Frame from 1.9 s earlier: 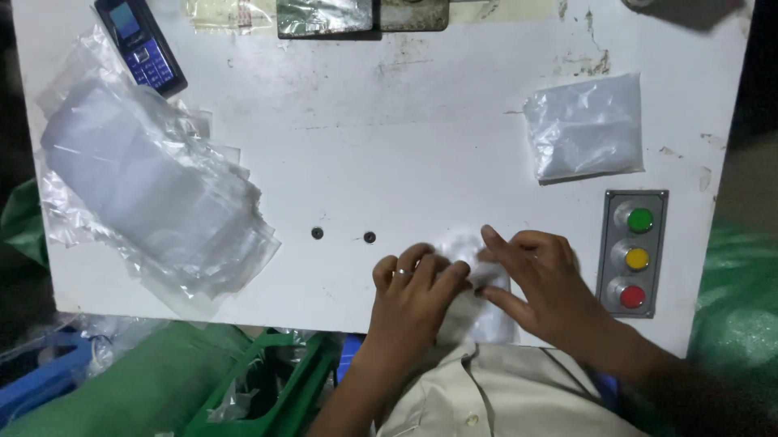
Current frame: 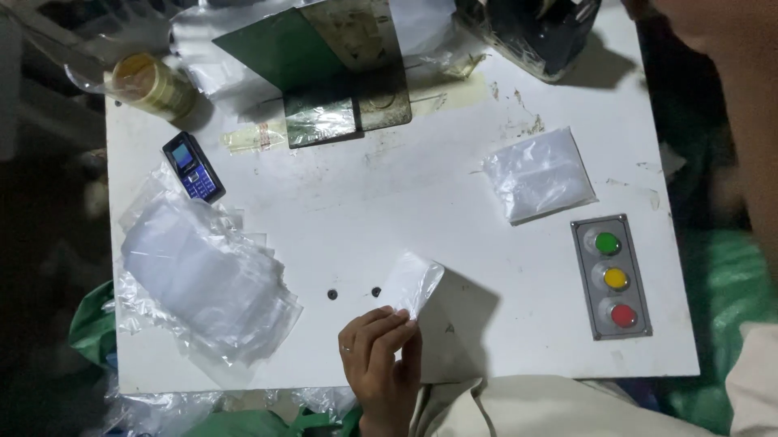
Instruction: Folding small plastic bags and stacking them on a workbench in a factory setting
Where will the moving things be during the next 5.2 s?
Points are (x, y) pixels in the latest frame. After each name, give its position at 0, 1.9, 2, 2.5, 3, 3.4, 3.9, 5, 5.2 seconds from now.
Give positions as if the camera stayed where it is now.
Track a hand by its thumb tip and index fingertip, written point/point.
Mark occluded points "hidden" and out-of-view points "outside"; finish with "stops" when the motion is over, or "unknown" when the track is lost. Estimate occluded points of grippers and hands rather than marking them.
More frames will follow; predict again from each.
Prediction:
stack of folded plastic bag packets: (539, 175) outside (769, 171) (536, 216) (535, 190) stops
bunch of clear plastic bags: (225, 55) (225, 55) (225, 55) (225, 55) (223, 56) (144, 88) (383, 244) (368, 247) (368, 247)
bunch of clear plastic bags: (425, 27) (425, 27) (425, 27) (425, 27) outside (468, 35) (475, 207) (434, 346) (476, 324)
left hand: (416, 319)/(412, 326) (463, 283)/(459, 278) (485, 282)/(483, 268) (514, 267)/(489, 222) (198, 64)/(224, 109) (153, 103)/(133, 115) (373, 245)/(295, 217) (427, 358)/(421, 328) (357, 350)/(359, 334)
right hand: (619, 3)/(641, 12) outside outside (544, 220)/(548, 197) outside/(429, 0) (489, 56)/(525, 28) (519, 265)/(514, 245) (450, 392)/(456, 319) (473, 351)/(470, 324)

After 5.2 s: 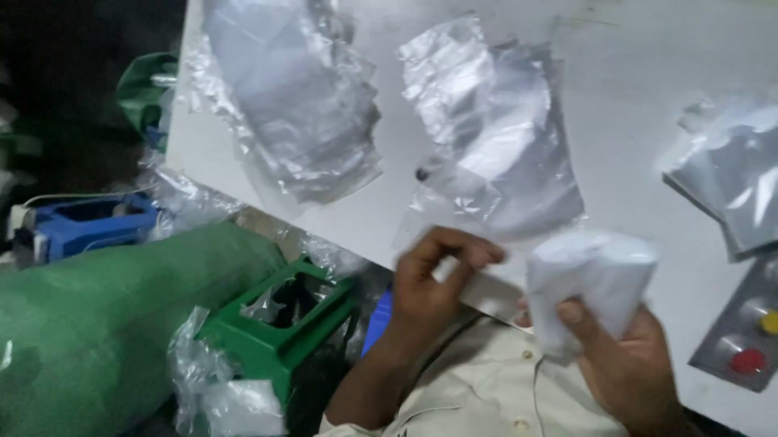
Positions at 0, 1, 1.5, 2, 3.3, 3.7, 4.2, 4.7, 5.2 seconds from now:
bunch of clear plastic bags: (588, 285) (568, 262) (612, 273) (655, 286) (626, 318) (635, 280) (643, 321) (715, 236) (705, 230)
left hand: (464, 252)/(467, 235) (505, 217)/(497, 252) (611, 267)/(597, 260) (708, 359)/(706, 337) (614, 296)/(612, 272) (606, 254)/(625, 251) (610, 283)/(613, 272) (699, 283)/(705, 282) (707, 275)/(719, 275)
right hand: (567, 311)/(565, 279) (557, 276)/(561, 266) (583, 298)/(596, 252) (643, 327)/(640, 324) (622, 313)/(646, 283) (611, 325)/(642, 288) (636, 299)/(644, 285) outside outside

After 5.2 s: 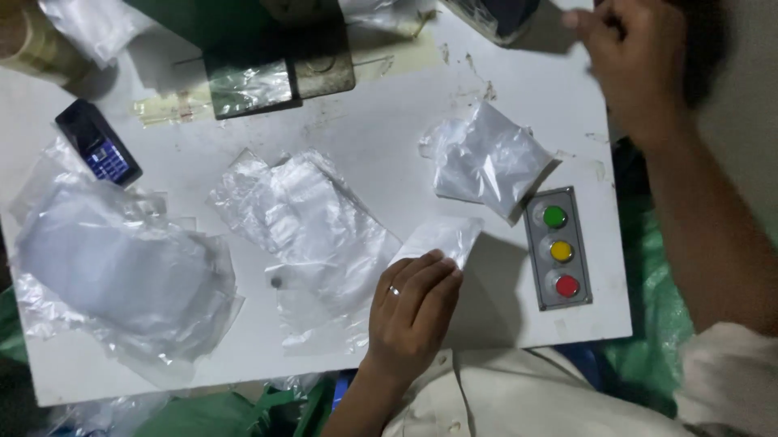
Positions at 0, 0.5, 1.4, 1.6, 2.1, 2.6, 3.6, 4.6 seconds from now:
bunch of clear plastic bags: (310, 233) (310, 233) (318, 229) (314, 220) (424, 325) (429, 353) (426, 276) (414, 403)
bunch of clear plastic bags: (440, 245) (515, 275) (508, 151) stops
left hand: (455, 275)/(458, 274) (485, 279)/(484, 274) (312, 277)/(297, 280) (312, 227)/(223, 229) (375, 368)/(378, 356) (404, 398)/(405, 399) (365, 337)/(362, 271) (399, 312)/(395, 347)
right hand: (576, 20)/(587, 38) (499, 267)/(517, 243) (406, 286)/(398, 271) (399, 265)/(387, 255) (459, 244)/(461, 220) (454, 357)/(445, 339) (434, 277)/(440, 247) (302, 299)/(299, 285)

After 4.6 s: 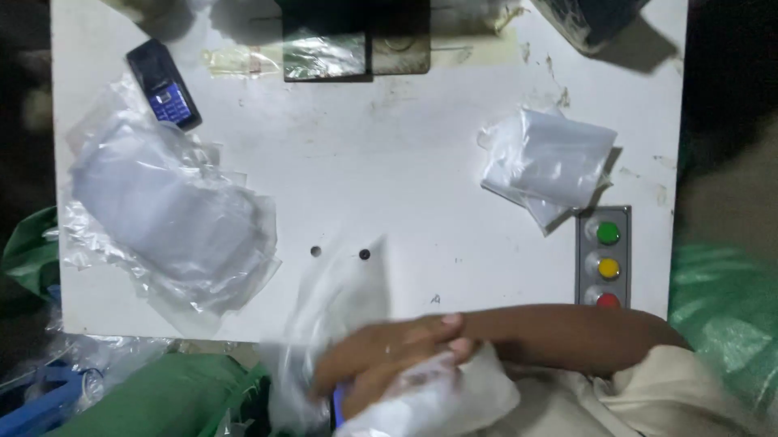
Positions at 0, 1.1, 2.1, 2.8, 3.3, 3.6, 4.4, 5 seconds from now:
bunch of clear plastic bags: (438, 395) (469, 282) (440, 304) (443, 271) (446, 237) (443, 244) (454, 315) (453, 280)
single clear plastic bag: hidden (225, 234) (369, 266) (436, 269) (444, 239) (443, 244) (454, 315) (453, 280)
left hand: (435, 303)/(429, 337) (232, 233)/(233, 248) (398, 272)/(400, 285) (471, 321)/(457, 308) (447, 276)/(426, 234) (425, 245)/(427, 208) (433, 293)/(425, 287) (425, 292)/(423, 294)
right hand: (347, 276)/(345, 261) (465, 285)/(460, 262) (456, 309)/(424, 268) (497, 271)/(488, 274) (464, 255)/(471, 247) (459, 251)/(452, 207) (461, 297)/(454, 274) (542, 155)/(539, 134)

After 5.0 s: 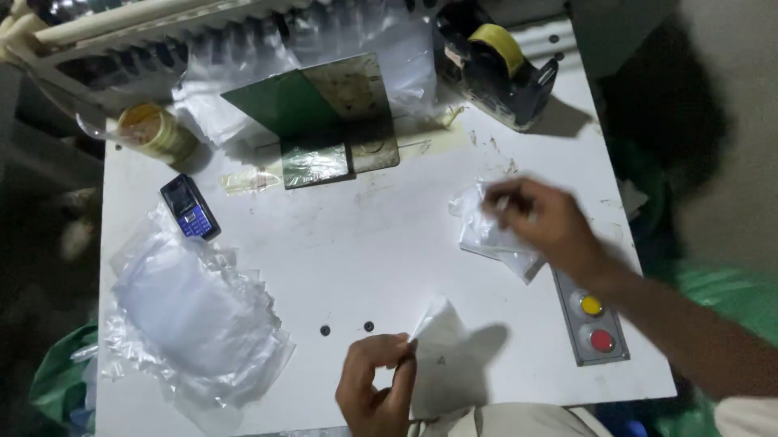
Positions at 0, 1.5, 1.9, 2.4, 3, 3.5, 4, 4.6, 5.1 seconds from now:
stack of folded plastic bag packets: (498, 249) (498, 249) (505, 252) (490, 325) (503, 334) (695, 160) hidden hidden hidden
bunch of clear plastic bags: (435, 330) (479, 309) (505, 209) (467, 275) (516, 302) (703, 155) hidden hidden hidden
bunch of clear plastic bags: (489, 221) (489, 221) (512, 234) (480, 302) (505, 320) (698, 159) hidden hidden hidden
bunch of clear plastic bags: (216, 103) (216, 103) (216, 103) (216, 103) (216, 103) (216, 103) (216, 103) (219, 106) (176, 105)
bunch of clear plastic bags: (395, 61) (395, 61) (395, 61) (395, 61) (395, 61) (395, 61) (395, 61) (399, 67) (425, 77)
single clear plastic bag: (435, 330) (479, 309) (505, 209) (467, 275) (516, 302) (703, 155) hidden hidden hidden
left hand: (414, 345)/(411, 347) (436, 329)/(437, 321) (454, 336)/(453, 331) (452, 326)/(433, 295) (457, 344)/(441, 301) (473, 319)/(464, 291) (461, 301)/(458, 281) (190, 122)/(208, 136) (180, 113)/(166, 114)
right hand: (489, 214)/(483, 199) (482, 306)/(490, 302) (507, 222)/(516, 165) (470, 300)/(476, 259) (518, 317)/(518, 273) (702, 180)/(721, 160) (657, 167)/(658, 161) (410, 47)/(416, 47) (433, 97)/(473, 67)

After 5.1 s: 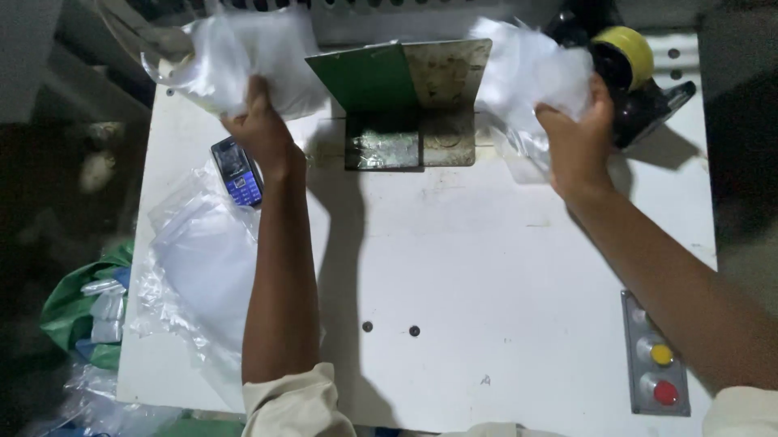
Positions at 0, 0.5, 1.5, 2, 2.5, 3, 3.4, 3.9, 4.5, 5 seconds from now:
bunch of clear plastic bags: (249, 63) (429, 290) stops
bunch of clear plastic bags: (532, 83) (597, 261) (516, 256) outside outside (525, 395) (536, 396) (565, 380) (532, 387) (534, 360)
single clear plastic bag: hidden hidden hidden hidden hidden hidden hidden (263, 317) (361, 351) (478, 384)
left hand: (264, 77)/(246, 76) (418, 282)/(380, 245) (504, 290)/(500, 292) outside outside (494, 429)/(464, 396) (477, 422)/(473, 394) (252, 323)/(249, 330) (376, 371)/(377, 376) (454, 369)/(458, 390)
right hand: (534, 106)/(586, 81) (626, 269)/(640, 240) (581, 278)/(581, 249) (624, 325)/(629, 314) outside/(536, 410) (542, 416)/(537, 391) (521, 421)/(519, 410) (558, 401)/(556, 355) (530, 412)/(533, 362) (527, 389)/(540, 359)

